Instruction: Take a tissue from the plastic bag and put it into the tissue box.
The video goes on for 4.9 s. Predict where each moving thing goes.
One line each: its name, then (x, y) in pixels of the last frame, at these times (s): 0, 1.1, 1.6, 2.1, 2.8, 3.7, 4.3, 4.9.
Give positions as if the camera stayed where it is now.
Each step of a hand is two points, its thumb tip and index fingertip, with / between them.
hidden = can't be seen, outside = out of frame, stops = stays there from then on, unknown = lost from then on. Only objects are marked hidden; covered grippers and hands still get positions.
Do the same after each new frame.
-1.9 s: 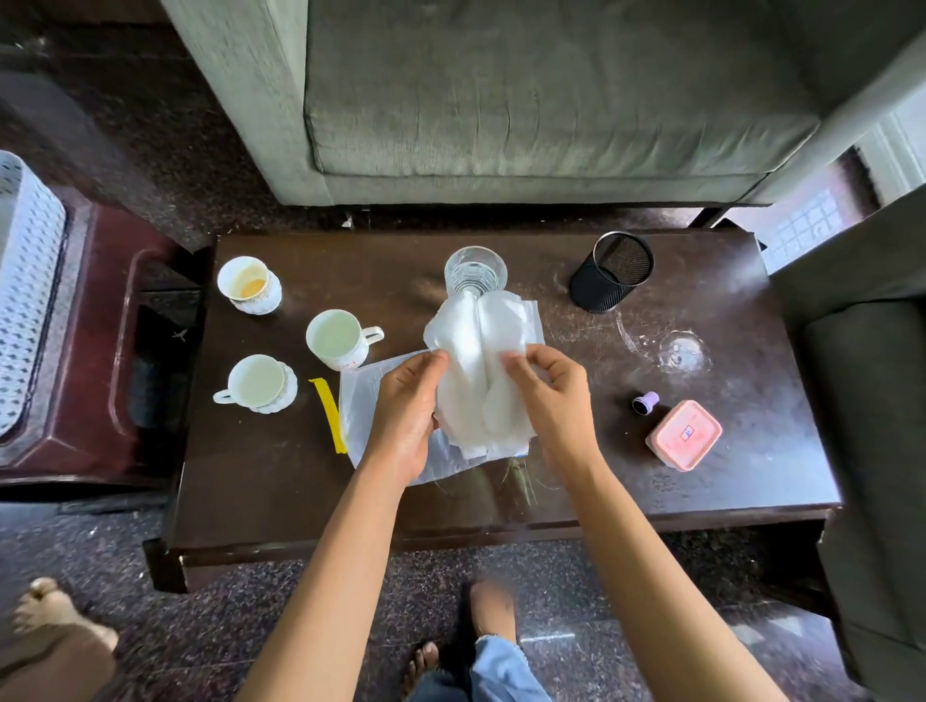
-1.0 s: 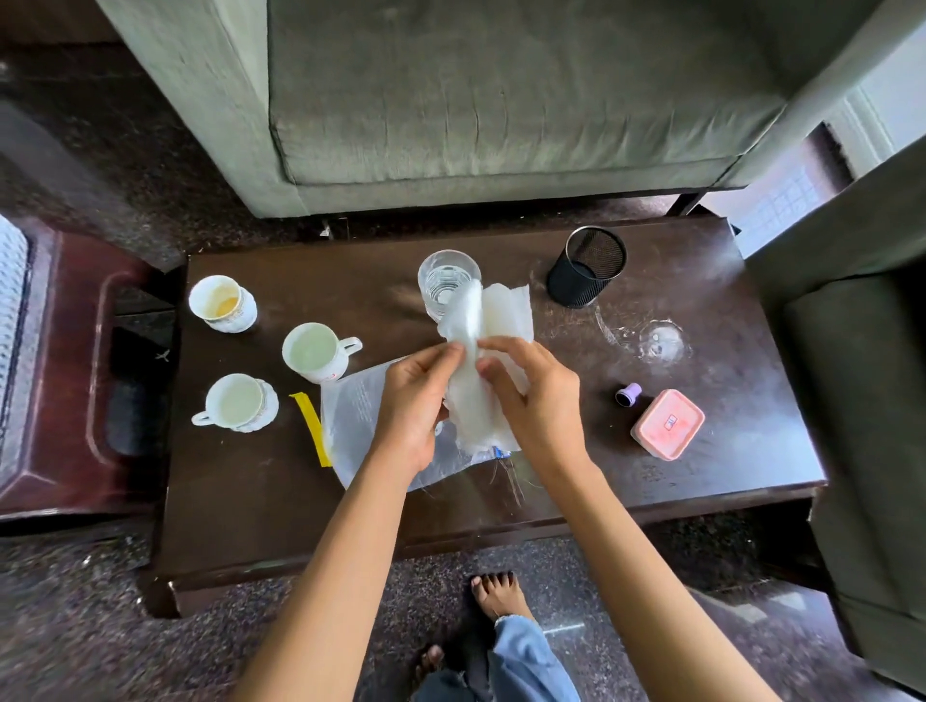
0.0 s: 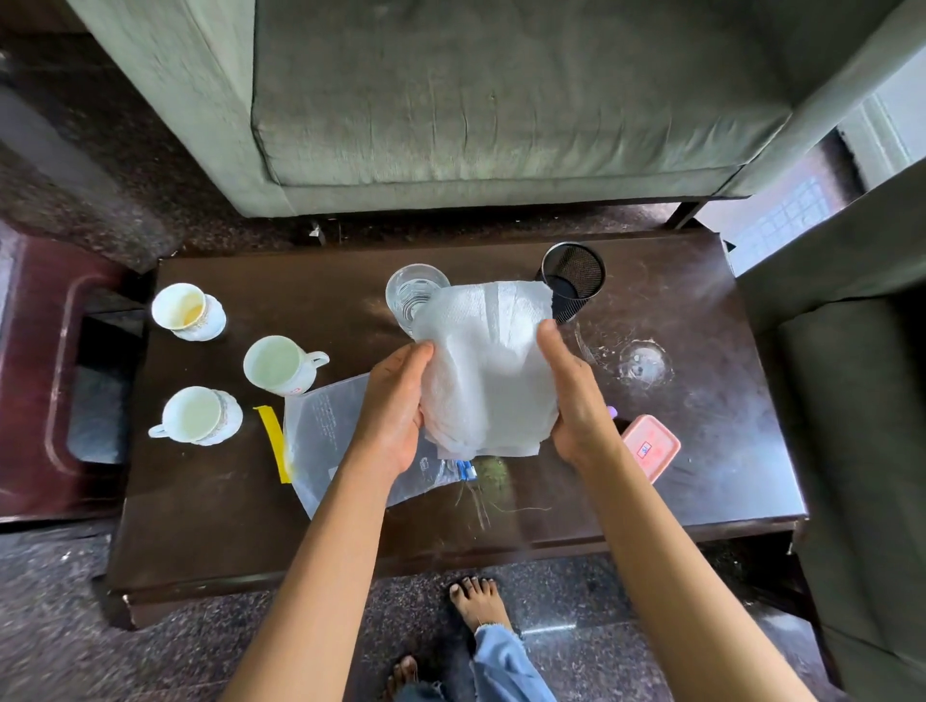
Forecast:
white tissues: (486, 368) (525, 366) (543, 328) (577, 228) (560, 248) (565, 261) (571, 267) (578, 278)
left hand: (431, 336)/(451, 335) (529, 359)/(508, 352) (547, 308)/(534, 303) (586, 212)/(571, 199) (572, 242)/(562, 248) (559, 258)/(554, 261) (569, 256)/(544, 252) (449, 335)/(449, 338)
right hand: (534, 325)/(508, 348) (551, 358)/(560, 353) (573, 296)/(585, 311) (625, 231)/(629, 233) (598, 261)/(602, 263) (595, 257)/(606, 258) (600, 269)/(621, 251) (535, 351)/(540, 327)

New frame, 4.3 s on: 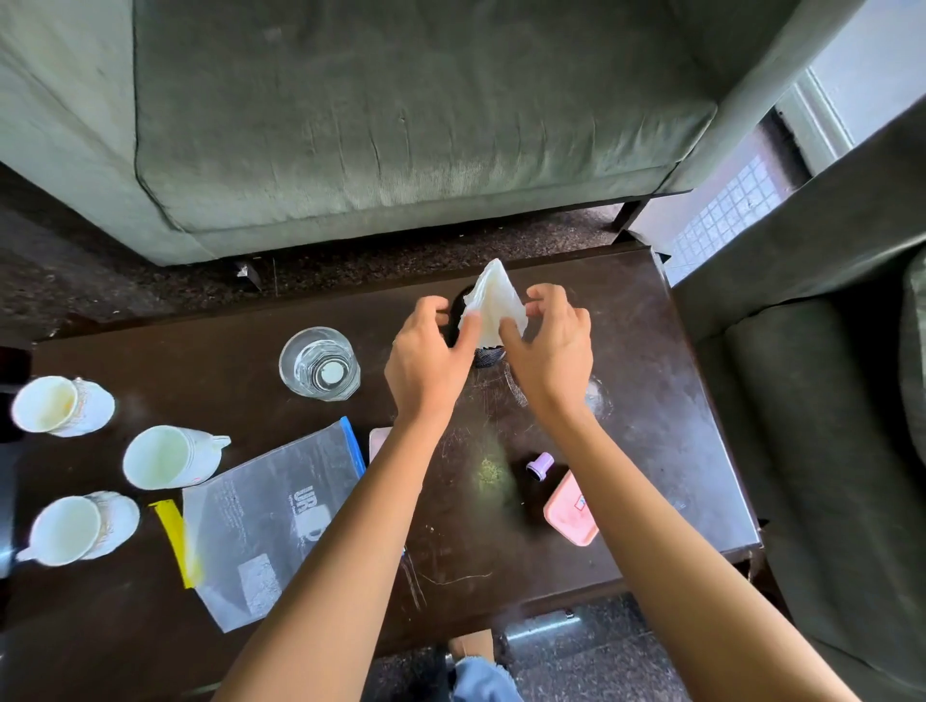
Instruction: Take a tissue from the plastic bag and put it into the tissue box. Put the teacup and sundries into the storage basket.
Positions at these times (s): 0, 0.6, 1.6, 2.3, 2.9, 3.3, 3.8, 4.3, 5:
white teacup with tea: (61, 407) (61, 407) (61, 407) (50, 408) (39, 381) outside outside outside outside
left hand: (471, 310)/(447, 304) (340, 419)/(344, 418) (131, 568)/(132, 559) outside outside outside outside outside outside
right hand: (509, 318)/(531, 296) (437, 427)/(440, 400) (239, 539)/(244, 505) (20, 445)/(39, 395) outside/(8, 352) outside outside outside outside

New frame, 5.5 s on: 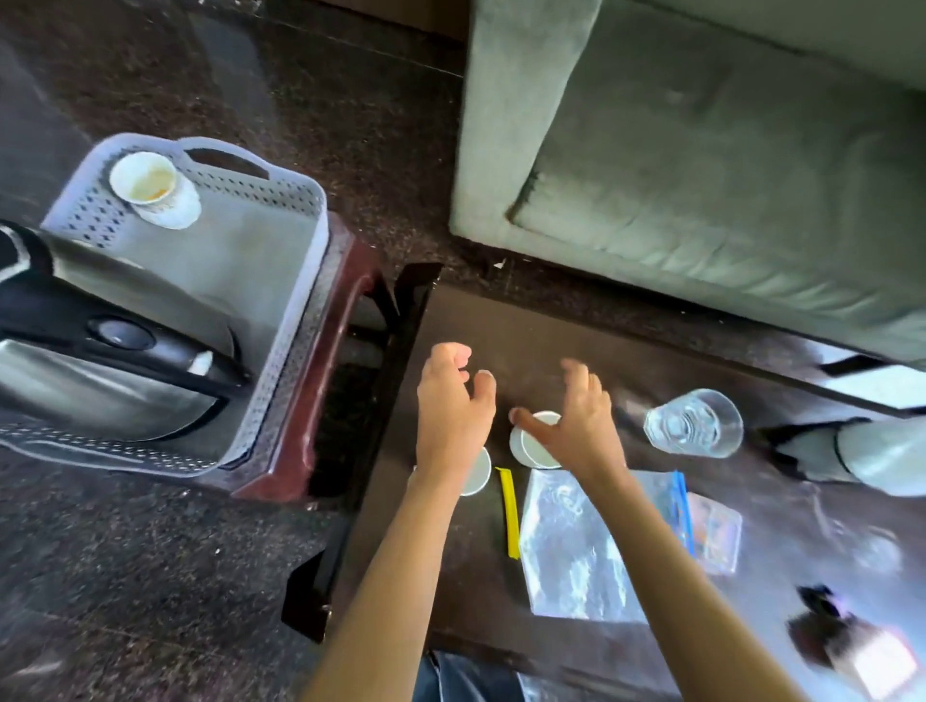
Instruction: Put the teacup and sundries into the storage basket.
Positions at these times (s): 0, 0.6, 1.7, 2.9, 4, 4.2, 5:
white mug: (538, 440) (531, 426) (215, 211) (205, 215) stops
empty white teacup: (476, 472) (476, 472) (476, 472) (476, 472) (460, 439) (454, 374) (257, 193)
left hand: (480, 369)/(469, 348) (463, 376)/(452, 358) (220, 269)/(204, 250) (322, 309)/(319, 287) (370, 410)/(368, 386) (354, 369)/(351, 346) (254, 269)/(231, 250)
right hand: (511, 414)/(562, 368) (518, 448)/(543, 390) (220, 234)/(196, 170) (395, 286)/(415, 235) (465, 472)/(454, 410) (458, 410)/(447, 342) (264, 232)/(241, 160)

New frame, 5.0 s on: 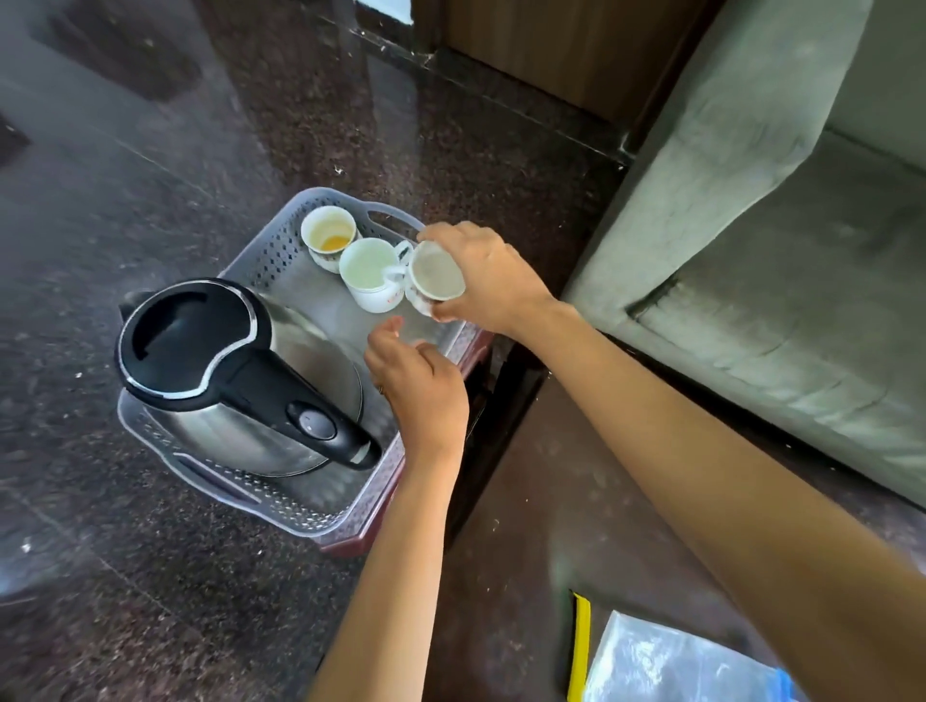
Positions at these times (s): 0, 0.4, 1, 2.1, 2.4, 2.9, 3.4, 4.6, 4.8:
empty white teacup: (433, 276) (422, 298) (431, 297) stops
yellow sealing clip: (580, 647) (580, 647) (580, 647) (580, 647) (576, 640) (553, 508) (406, 356) (407, 388) (407, 388)
left hand: (413, 349)/(396, 324) (406, 346)/(392, 321) (436, 360)/(426, 331) (555, 614)/(558, 581) (538, 622)/(541, 590) (475, 537)/(478, 507) (428, 466)/(434, 448) (520, 530)/(527, 503) (585, 597)/(590, 568)
right hand: (427, 311)/(426, 241) (427, 322)/(420, 264) (463, 292)/(488, 228) (580, 667)/(603, 647) (561, 660)/(589, 663) (560, 536)/(566, 529) (442, 342)/(427, 335) (617, 423)/(590, 403) (713, 541)/(694, 516)

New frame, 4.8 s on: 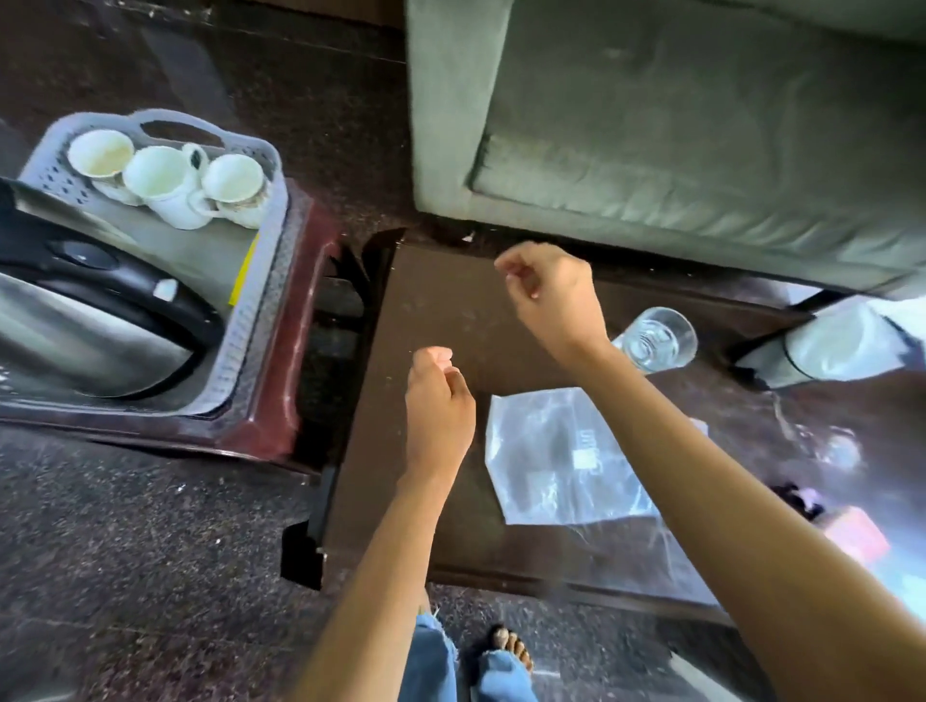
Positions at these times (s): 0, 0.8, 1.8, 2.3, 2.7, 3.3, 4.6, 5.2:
small purple-capped bottle: (803, 499) (803, 499) (766, 448) (530, 255) (251, 187) (228, 253) hidden hidden
flat pink-lidded container: (699, 427) (699, 427) (699, 427) hidden hidden hidden (686, 444) (708, 475)
left hand: (444, 369)/(446, 350) (618, 468)/(616, 454) (637, 446)/(634, 431) (440, 341)/(443, 323) (288, 315)/(297, 299) (290, 316)/(297, 302) (656, 473)/(655, 463) (725, 486)/(687, 476)
right hand: (519, 278)/(500, 267) (695, 470)/(725, 460) (755, 451)/(769, 444) (511, 268)/(514, 249) (254, 178)/(263, 182) (235, 236)/(218, 240) (666, 454)/(714, 431) (726, 497)/(700, 486)

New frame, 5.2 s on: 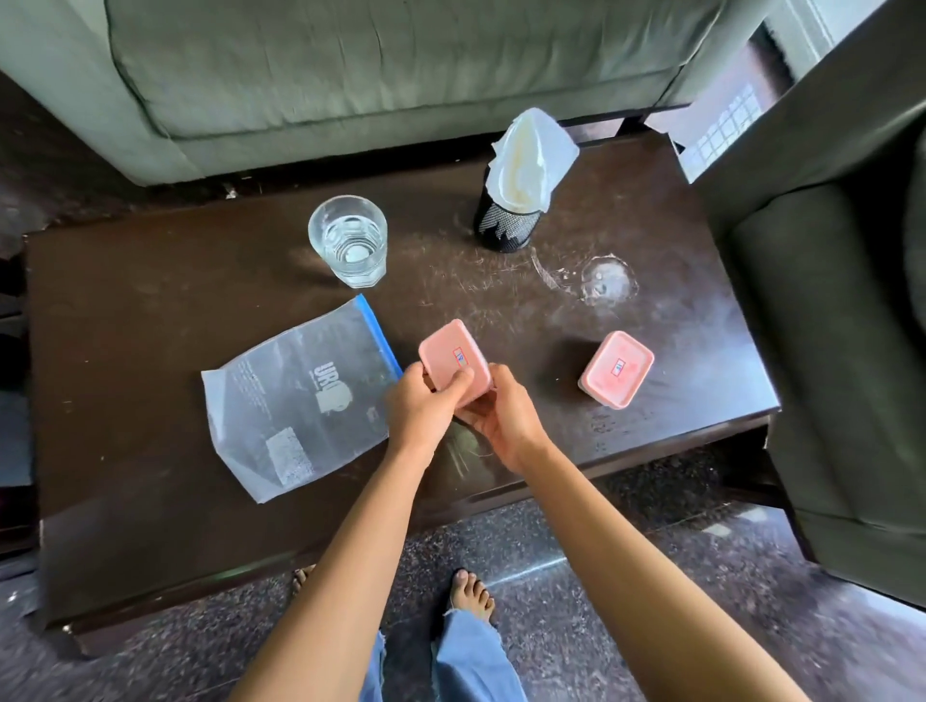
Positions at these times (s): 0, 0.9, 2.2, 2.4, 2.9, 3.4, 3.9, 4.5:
flat pink-lidded container: (454, 362) (398, 313) outside outside outside outside outside hidden
left hand: (469, 366)/(444, 370) (287, 336)/(301, 339) outside outside outside outside (5, 376)/(34, 362) (413, 375)/(425, 376)
right hand: (484, 375)/(456, 375) (380, 348)/(422, 297) outside outside outside outside outside (549, 349)/(586, 293)

